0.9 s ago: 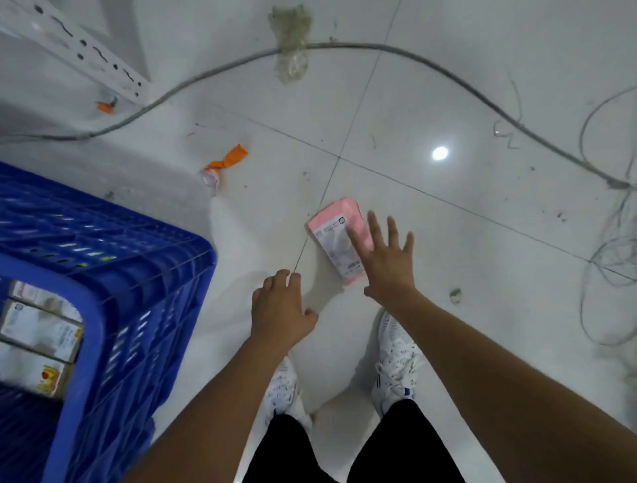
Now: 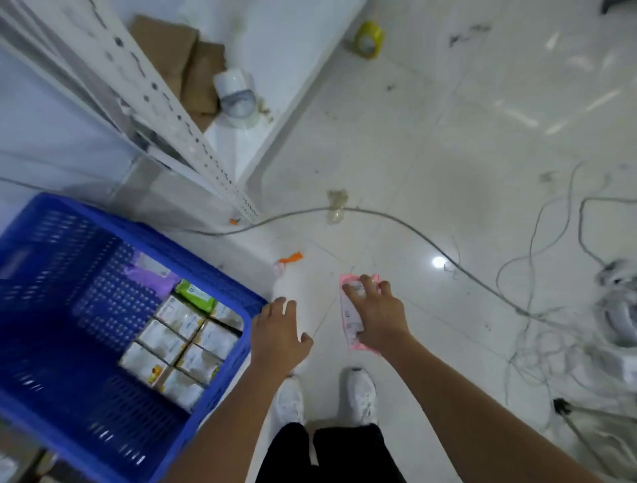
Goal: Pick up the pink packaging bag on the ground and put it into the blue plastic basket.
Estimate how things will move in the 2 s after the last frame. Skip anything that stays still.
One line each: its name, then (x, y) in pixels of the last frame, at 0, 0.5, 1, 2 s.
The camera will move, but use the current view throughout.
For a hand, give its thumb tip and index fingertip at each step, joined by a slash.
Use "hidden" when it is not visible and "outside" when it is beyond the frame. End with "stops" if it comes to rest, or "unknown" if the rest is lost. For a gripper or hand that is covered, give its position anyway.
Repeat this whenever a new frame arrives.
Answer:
pink packaging bag with white label: (359, 313) (220, 315) (33, 389) (120, 308)
left hand: (304, 330)/(289, 299) (78, 429)/(45, 396) outside (103, 364)/(87, 360)
right hand: (359, 333)/(348, 284) (233, 339)/(182, 279) (58, 410)/(0, 357) (134, 313)/(108, 298)

